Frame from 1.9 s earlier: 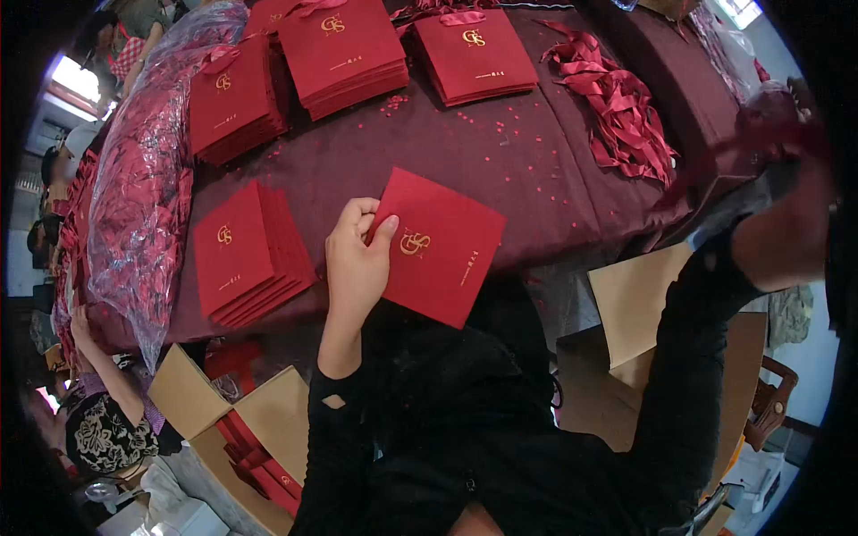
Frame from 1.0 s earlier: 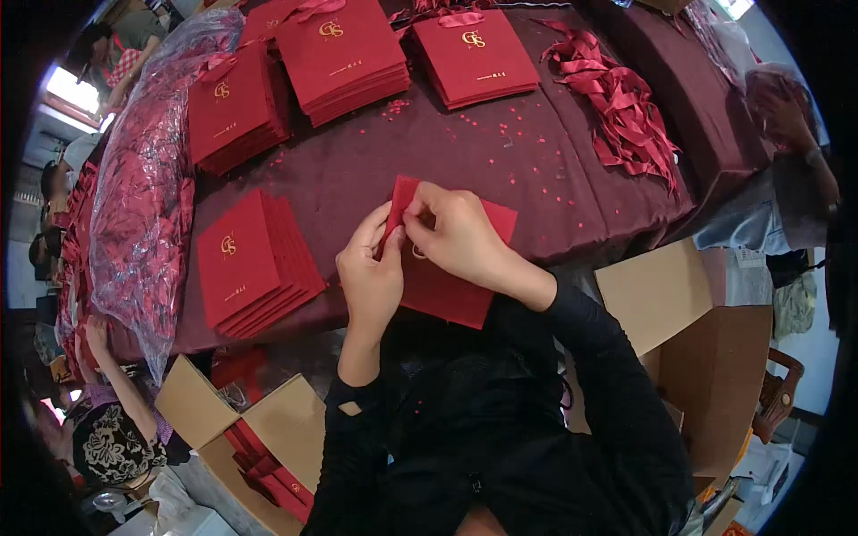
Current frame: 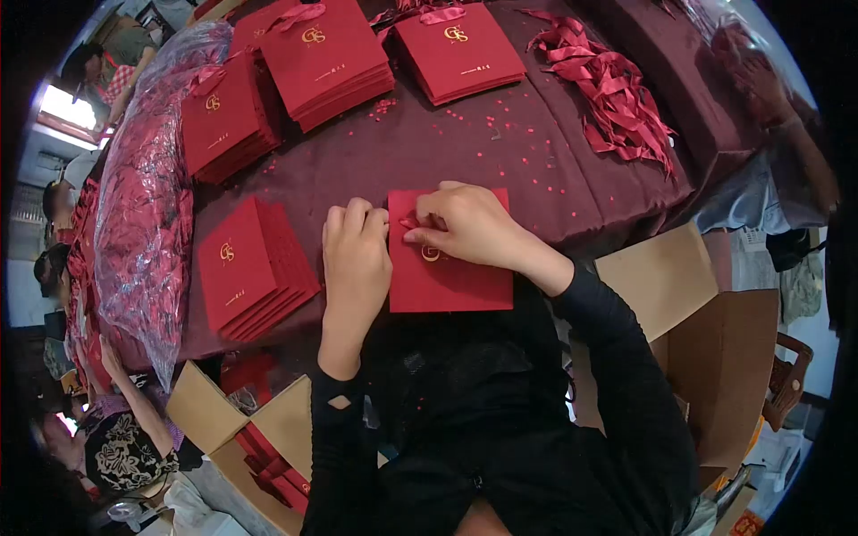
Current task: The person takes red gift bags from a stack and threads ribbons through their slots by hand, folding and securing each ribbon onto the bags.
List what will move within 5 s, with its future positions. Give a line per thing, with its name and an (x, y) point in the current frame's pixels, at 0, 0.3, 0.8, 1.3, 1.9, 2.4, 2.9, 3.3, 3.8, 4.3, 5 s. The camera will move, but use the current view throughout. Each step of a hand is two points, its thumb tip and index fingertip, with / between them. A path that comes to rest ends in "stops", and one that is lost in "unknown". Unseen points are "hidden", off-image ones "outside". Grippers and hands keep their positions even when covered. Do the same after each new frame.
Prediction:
red gift bag with gold logo: (450, 255) (448, 256) (446, 253) (447, 253) (440, 210) (449, 212) (452, 213) (452, 210) (474, 209) stops
red satin ribbon: (409, 222) (415, 224) (414, 219) (405, 220) (460, 173) (439, 188) (421, 193) (414, 189) (443, 188) (442, 181) (427, 217)
left hand: (382, 228)/(383, 218) (380, 228)/(383, 220) (321, 220)/(319, 218) (418, 287)/(381, 257) (409, 251)/(384, 237) (392, 256)/(385, 238) (393, 258)/(386, 242) (398, 264)/(394, 246) (425, 264)/(424, 251) (366, 252)/(362, 247) (334, 261)/(334, 255)
right hand: (411, 237)/(432, 223) (427, 236)/(438, 231) (425, 236)/(440, 227) (422, 236)/(435, 234) (488, 247)/(464, 258) (423, 254)/(434, 250) (411, 255)/(417, 247) (414, 251)/(418, 240) (443, 250)/(449, 238) (442, 247)/(461, 205) (448, 262)/(455, 192)

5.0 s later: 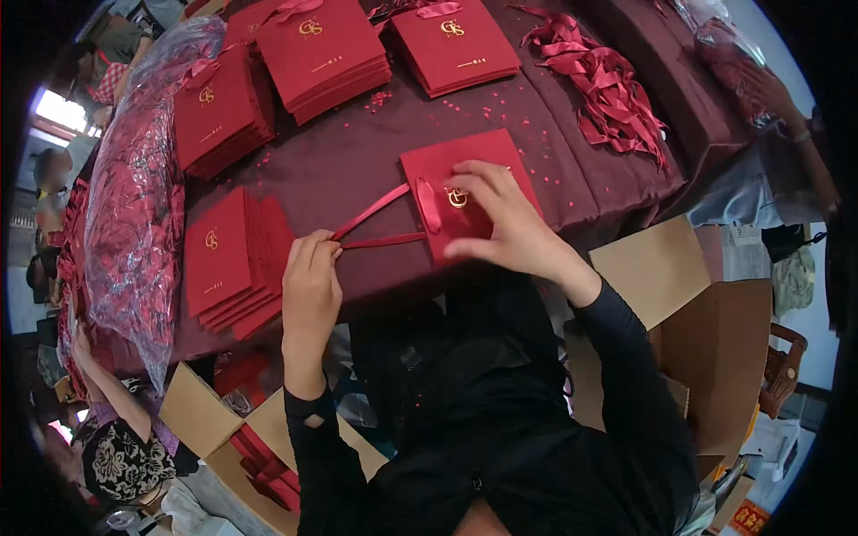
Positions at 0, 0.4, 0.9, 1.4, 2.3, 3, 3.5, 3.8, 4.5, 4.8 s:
red gift bag with gold logo: (472, 196) (480, 228) (447, 198) (446, 220) (446, 230) (445, 233) stops
red satin ribbon: (428, 205) (377, 244) (357, 183) stops
red satin ribbon: hidden hidden (595, 107) (534, 155) (517, 155) (512, 154) (501, 151) (507, 159) (484, 165) (490, 159)
left hand: (331, 253)/(331, 247) (322, 271)/(318, 267) (370, 213)/(361, 197) (408, 205)/(376, 186) (398, 206)/(391, 187) (395, 212)/(383, 186) (389, 210)/(383, 189) (387, 212)/(392, 193) (328, 181)/(324, 183) (322, 166)/(317, 171)
right hand: (448, 252)/(454, 182) (520, 237)/(516, 198) (585, 117)/(587, 118) (413, 172)/(408, 165) (415, 196)/(416, 192) (407, 197)/(409, 194) (407, 198)/(410, 187) (414, 200)/(418, 192) (409, 207)/(417, 195) (421, 222)/(422, 208)

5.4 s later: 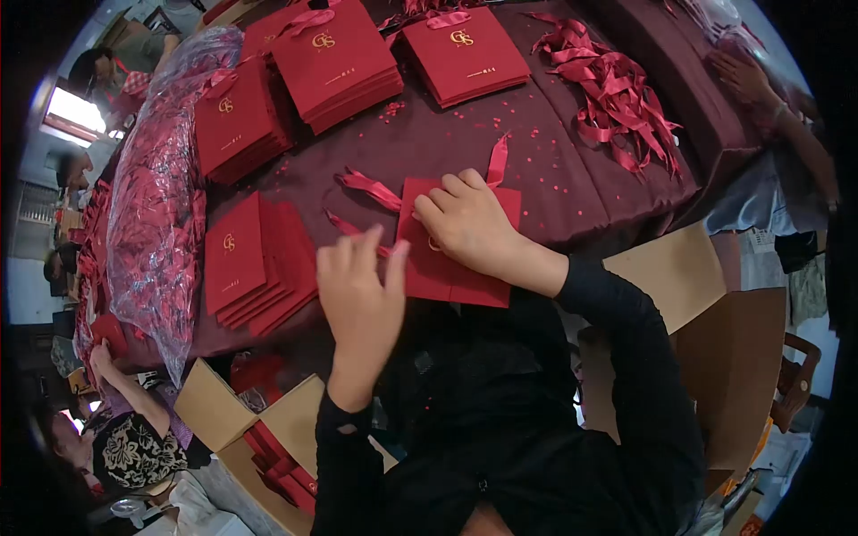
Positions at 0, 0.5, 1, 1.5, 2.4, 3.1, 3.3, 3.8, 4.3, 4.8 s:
red gift bag with gold logo: (456, 244) (450, 226) (448, 225) (460, 226) (464, 220) (466, 220) (464, 221) (464, 220) (462, 221) (472, 227)
red satin ribbon: (496, 166) (462, 199) (463, 209) (453, 192) (452, 197) (452, 197) (463, 193) (460, 197) (447, 198) (467, 191)
left hand: (397, 251)/(374, 222) (409, 251)/(377, 232) (403, 247)/(377, 242) (393, 254)/(387, 247) (399, 255)/(391, 247) (401, 256)/(393, 248) (399, 255)/(393, 246) (400, 257)/(393, 244) (400, 259)/(394, 248) (415, 276)/(416, 261)
right hand: (432, 229)/(428, 211) (513, 237)/(511, 215) (534, 277)/(532, 276) (441, 206)/(425, 212) (427, 257)/(419, 243) (433, 283)/(423, 262) (430, 254)/(430, 243) (427, 257)/(426, 248) (416, 254)/(421, 245) (438, 263)/(443, 251)

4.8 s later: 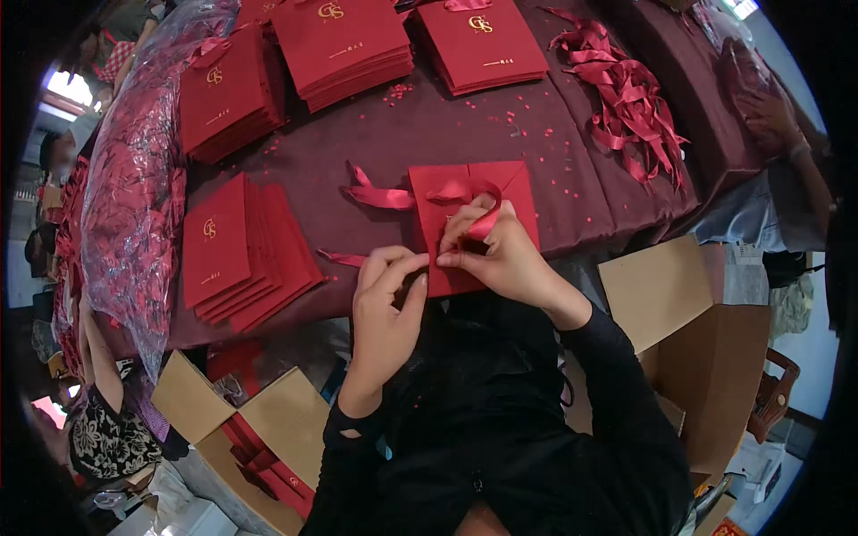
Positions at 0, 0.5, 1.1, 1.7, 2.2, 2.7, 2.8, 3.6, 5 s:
red gift bag with gold logo: (476, 225) (486, 220) (546, 183) (483, 28) stops
red gift bag with gold logo: (216, 240) (216, 240) (216, 240) (216, 240) (218, 240) (237, 243) (251, 249) (426, 223) (434, 240)
red satin ribbon: (345, 259) (345, 259) (443, 189) outside outside stops
red satin ribbon: (480, 189) (456, 220) (465, 197) hidden hidden hidden hidden hidden hidden
red satin ribbon: hidden hidden hidden hidden hidden hidden hidden (594, 30) (559, 109)
left hand: (417, 277)/(420, 260) (325, 277)/(323, 273) (320, 298)/(309, 283) (293, 303)/(277, 281) (261, 278)/(223, 263) (266, 289)/(245, 266) (279, 292)/(268, 269) (429, 200)/(388, 163) (385, 211)/(374, 205)
right hand: (442, 264)/(450, 251) (460, 294)/(476, 237) (576, 186)/(588, 168) (513, 0)/(515, 5) (504, 11)/(514, 12) (526, 4)/(549, 7) (522, 29)/(537, 23) (592, 25)/(595, 25) (464, 158)/(463, 146)

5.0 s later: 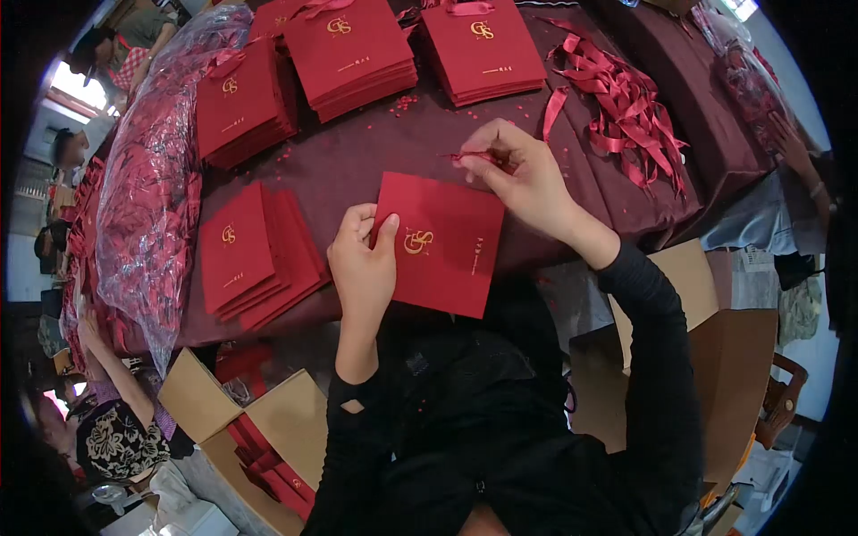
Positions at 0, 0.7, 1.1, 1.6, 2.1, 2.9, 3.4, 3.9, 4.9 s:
red gift bag with gold logo: (437, 244) (436, 244) (434, 246) (443, 249) (455, 252) (465, 251) (464, 254) (427, 217) (431, 219)
red satin ribbon: (551, 115) (519, 158) (512, 164) (512, 158) (517, 166) (519, 182) (528, 207) (445, 212) (427, 200)
left hand: (390, 215)/(380, 210) (393, 217)/(385, 205) (392, 217)/(383, 199) (392, 221)/(383, 200) (402, 226)/(413, 209) (350, 220)/(349, 217) (405, 258)/(392, 230) (406, 242)/(361, 217) (381, 258)/(369, 239)
right hand: (463, 164)/(462, 153) (418, 223)/(415, 207) (405, 215)/(407, 206) (403, 206)/(406, 199) (412, 216)/(419, 205) (416, 238)/(438, 213) (420, 229)/(436, 207) (524, 254)/(513, 252) (402, 255)/(400, 243)

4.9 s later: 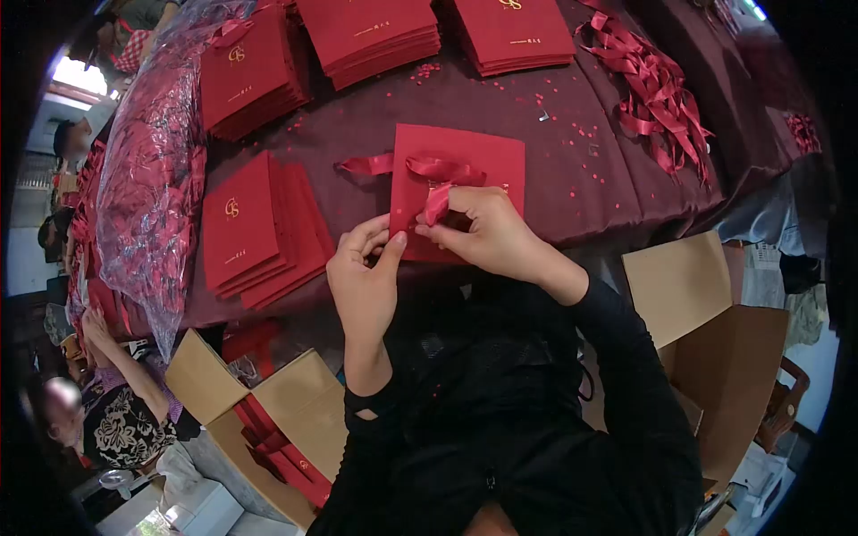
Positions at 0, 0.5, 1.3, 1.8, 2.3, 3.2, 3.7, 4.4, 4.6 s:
red gift bag with gold logo: (457, 193) (460, 196) (465, 199) (483, 196) (500, 200) (531, 180) (516, 193) (477, 176) (476, 192)
red satin ribbon: (453, 172) (451, 177) (442, 174) (474, 170) (486, 177) (483, 191) (359, 176) (358, 155) (358, 155)
red satin ribbon: hidden hidden hidden hidden hidden hidden hidden (549, 98) (626, 128)
left hand: (400, 233)/(387, 213) (401, 239)/(390, 219) (409, 243)/(400, 219) (419, 250)/(418, 229) (448, 254)/(447, 239) (372, 247)/(375, 237) (311, 220)/(308, 211) (454, 166)/(421, 135) (449, 182)/(406, 145)
right hand: (425, 231)/(423, 217) (420, 236)/(419, 225) (421, 229)/(422, 226) (447, 240)/(456, 222) (464, 256)/(476, 228) (501, 257)/(513, 191) (501, 150)/(492, 109) (583, 106)/(571, 89) (542, 140)/(531, 121)

